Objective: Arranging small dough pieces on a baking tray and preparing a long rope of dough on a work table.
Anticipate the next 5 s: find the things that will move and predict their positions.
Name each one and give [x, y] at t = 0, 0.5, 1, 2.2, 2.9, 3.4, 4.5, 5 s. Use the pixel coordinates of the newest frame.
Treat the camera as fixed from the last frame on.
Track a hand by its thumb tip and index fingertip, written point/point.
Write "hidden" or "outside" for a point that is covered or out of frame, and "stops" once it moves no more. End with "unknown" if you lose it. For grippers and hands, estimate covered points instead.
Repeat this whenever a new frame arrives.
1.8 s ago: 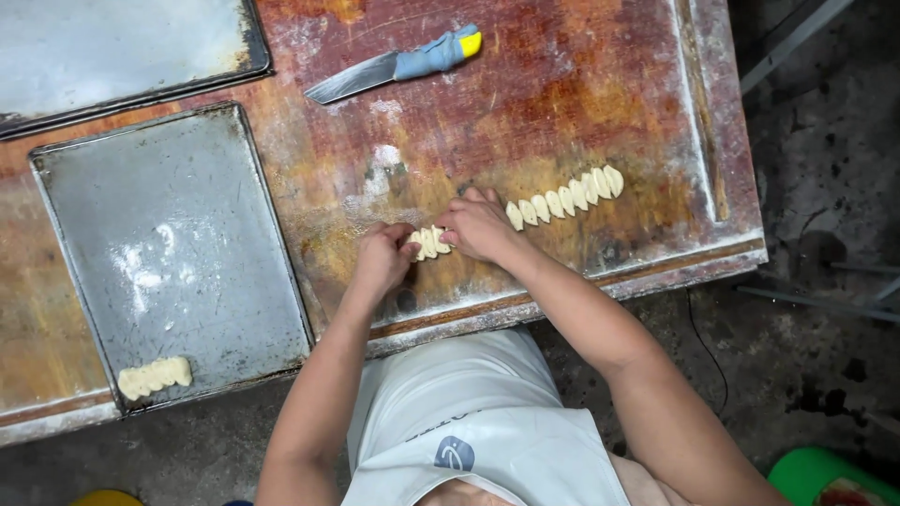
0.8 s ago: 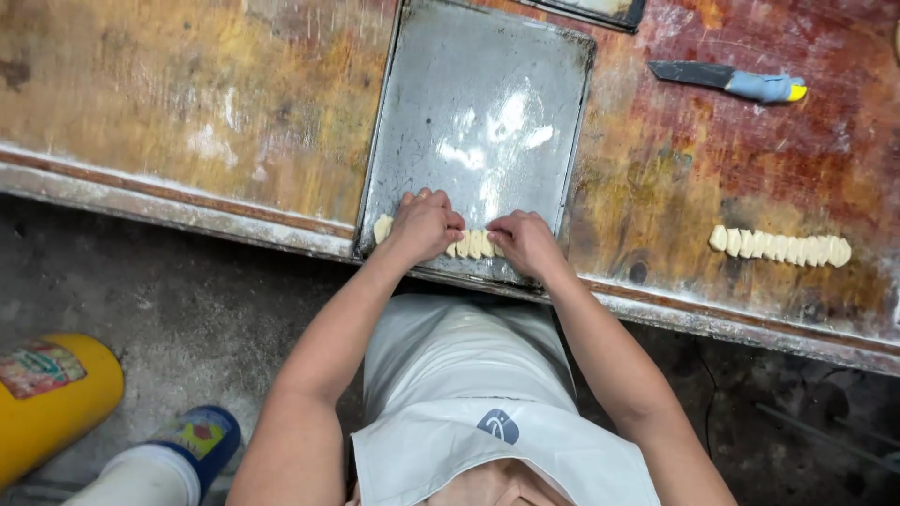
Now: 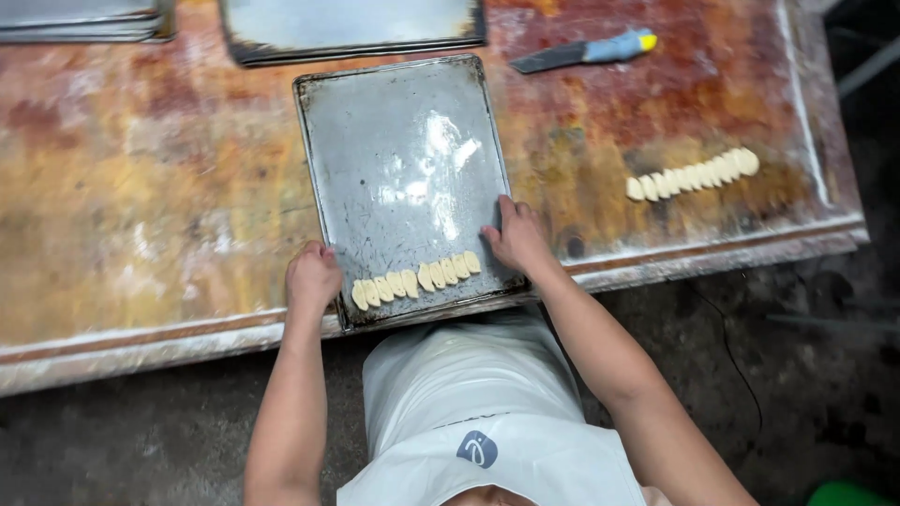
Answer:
metal baking tray: [408, 190] [473, 168] stops
bunch of sliced dough pieces: [449, 270] [484, 261] [519, 252] stops
bunch of sliced dough pieces: [658, 184] [617, 191] [622, 193] [509, 223] [516, 228] stops
bunch of sliced dough pieces: [713, 171] [713, 171] [713, 171] [713, 171] [713, 171] [699, 168] [512, 212] [457, 249]
left hand: [331, 250]/[330, 258] [558, 195]/[549, 189] [620, 190]/[611, 180] [490, 227]/[488, 220] [485, 206]/[478, 199] [672, 179]/[662, 168] [499, 214]/[493, 207] [437, 251]/[441, 247]
right hand: [487, 228]/[503, 199] [627, 174]/[625, 155] [655, 180]/[643, 175] [523, 209]/[521, 207] [566, 196]/[554, 188] [726, 147]/[715, 137] [517, 199]/[515, 196] [467, 236]/[462, 235]

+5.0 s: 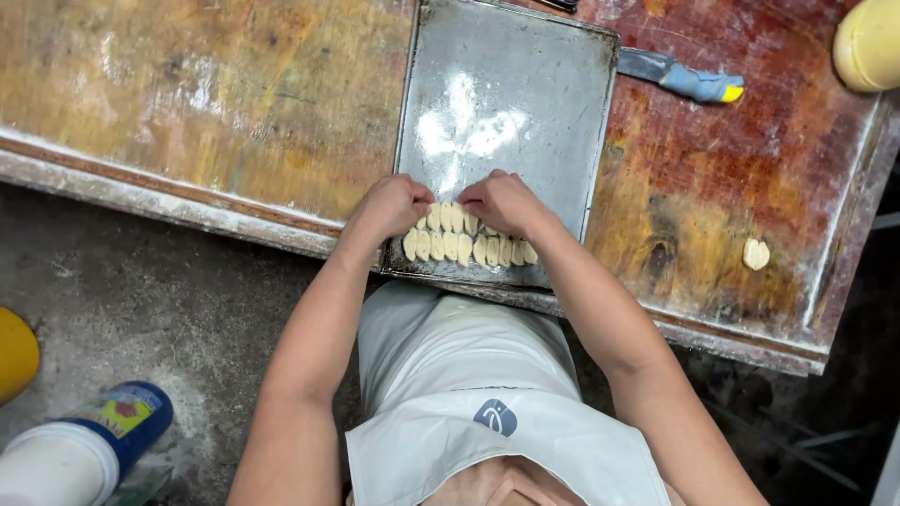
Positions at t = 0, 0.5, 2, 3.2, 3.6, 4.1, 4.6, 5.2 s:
bunch of sliced dough pieces: [447, 216] [459, 219] [428, 208] stops
small dough scrap: hidden hidden [553, 221] [519, 224] [563, 207] hidden hidden hidden
left hand: [426, 210]/[432, 206] [458, 206]/[460, 199] [556, 222]/[544, 209] [502, 178]/[534, 184] [565, 187]/[574, 186] [661, 233]/[671, 190] [584, 177]/[595, 172] [745, 197]/[721, 132]
right hand: [463, 207]/[458, 205] [502, 218]/[500, 211] [664, 185]/[650, 199] [527, 205]/[526, 205] [606, 221]/[604, 224] [723, 210]/[647, 181] [633, 241]/[616, 232] [789, 286]/[729, 207]

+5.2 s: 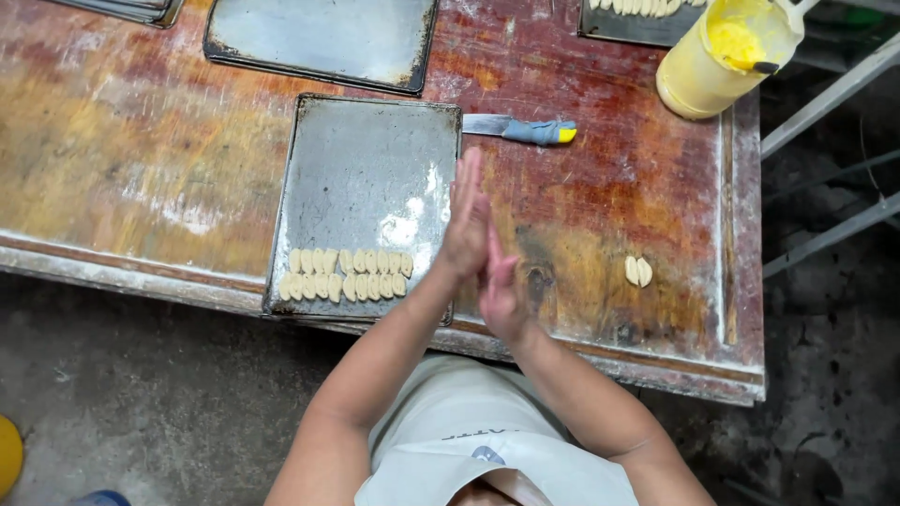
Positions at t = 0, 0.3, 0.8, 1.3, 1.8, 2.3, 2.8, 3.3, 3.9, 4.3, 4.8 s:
small dough scrap: hidden hidden hidden hidden hidden [419, 259] hidden hidden hidden [275, 322] outside
left hand: [480, 188]/[477, 148] [482, 242]/[513, 201] [413, 231]/[434, 220] [441, 231]/[484, 227] [470, 262]/[465, 218] [418, 262]/[423, 239] [338, 251]/[338, 247] [378, 257]/[387, 258] [404, 283]/[408, 277] [288, 316]/[288, 313] outside
right hand: [526, 254]/[480, 200] [501, 231]/[488, 165] [478, 209]/[466, 247] [450, 250]/[461, 200] [472, 257]/[475, 231] [417, 258]/[419, 257] [318, 266]/[313, 248] [371, 256]/[367, 253] [396, 282]/[391, 281] [266, 332]/[258, 336] [121, 400]/[116, 396]

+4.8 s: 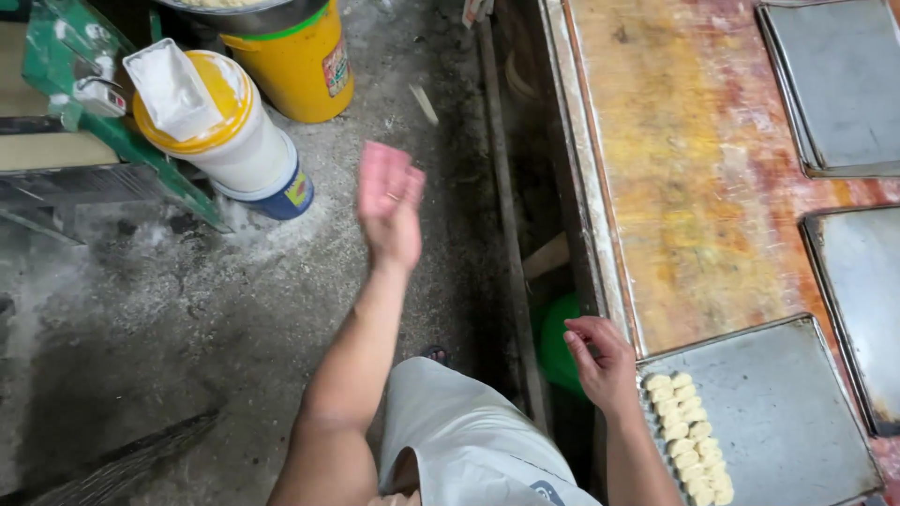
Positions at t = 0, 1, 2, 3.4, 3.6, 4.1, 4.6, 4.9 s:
metal baking tray: [766, 422] [766, 422] [766, 422] [766, 422] [753, 412] [730, 413] [713, 374] [660, 279]
bunch of sliced dough pieces: [695, 478] [695, 478] [695, 478] [695, 478] [692, 457] [685, 477] [692, 471] [659, 360]
bunch of sliced dough pieces: [714, 467] [714, 467] [714, 467] [714, 467] [712, 453] [706, 472] [710, 454] [674, 341]
bunch of sliced dough pieces: [690, 402] [690, 402] [690, 402] [690, 402] [692, 385] [680, 398] [650, 392] [604, 298]
pair of dough pieces: outside outside outside [699, 484] [694, 486] outside [720, 494] [693, 376]
left hand: [419, 175]/[372, 144] outside outside [688, 421]/[700, 410] [650, 327]/[638, 317] [657, 341]/[630, 337] [611, 335]/[592, 335] [564, 262]/[549, 267]
right hand: [567, 330]/[566, 322] outside outside [714, 492]/[724, 483] outside outside [743, 500]/[745, 500] [719, 379]/[725, 382]

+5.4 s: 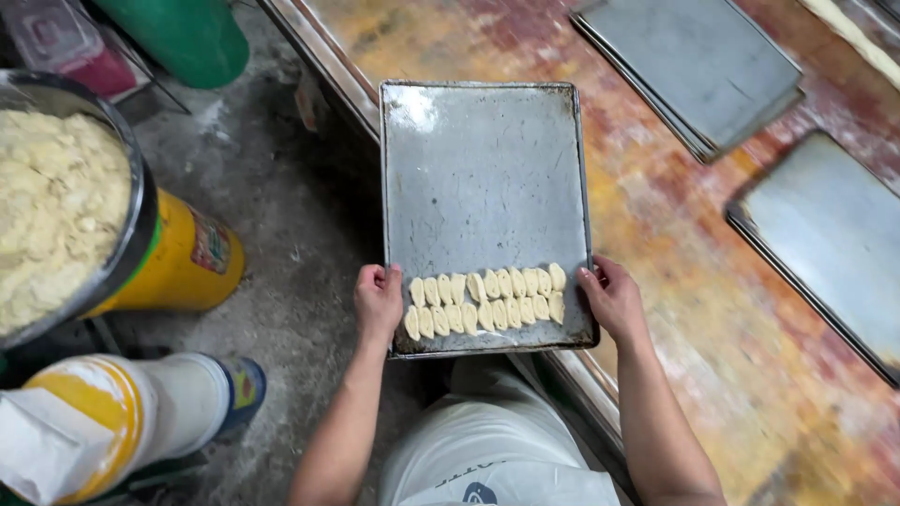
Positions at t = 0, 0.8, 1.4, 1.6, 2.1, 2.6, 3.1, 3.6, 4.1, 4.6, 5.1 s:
metal baking tray: [487, 218] [376, 24] outside outside outside outside outside hidden hidden hidden hidden
bunch of sliced dough pieces: [513, 312] [354, 24] outside outside outside outside hidden hidden hidden hidden hidden
bunch of sliced dough pieces: [516, 282] [364, 6] outside outside outside outside hidden hidden hidden hidden hidden
bunch of sliced dough pieces: [437, 290] [305, 27] outside outside outside outside hidden hidden hidden hidden hidden
pair of dough pieces: [557, 291] [398, 22] outside outside outside outside hidden hidden hidden hidden hidden
left hand: [393, 267]/[386, 278] [280, 19]/[280, 30] outside outside outside outside [369, 147]/[396, 145] [405, 351]/[425, 363] outside outside outside
right hand: [580, 270]/[593, 259] [433, 51]/[455, 54] outside outside outside outside [367, 136]/[384, 136] [389, 368]/[411, 379] outside outside outside

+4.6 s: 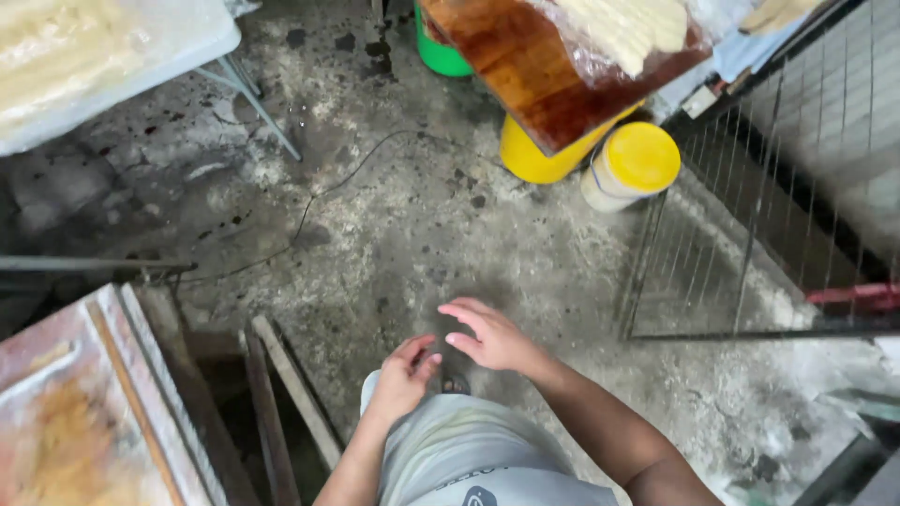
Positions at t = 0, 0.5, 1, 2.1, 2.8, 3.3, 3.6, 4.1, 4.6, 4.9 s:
clear plastic sheet: [612, 39] [612, 39] [612, 39] [533, 19] [558, 24] stops
left hand: [439, 356]/[437, 339] [410, 116]/[415, 107] outside outside [516, 6]/outside [504, 20]/[494, 11] stops
right hand: [448, 338]/[440, 308] [434, 134]/[439, 115] [483, 9]/outside [550, 13]/[560, 31] [567, 36]/[580, 46] [620, 56]/[630, 65] [633, 60]/[631, 63] [633, 52]/[629, 53] [640, 56]/[643, 66] [630, 58]/[635, 56]

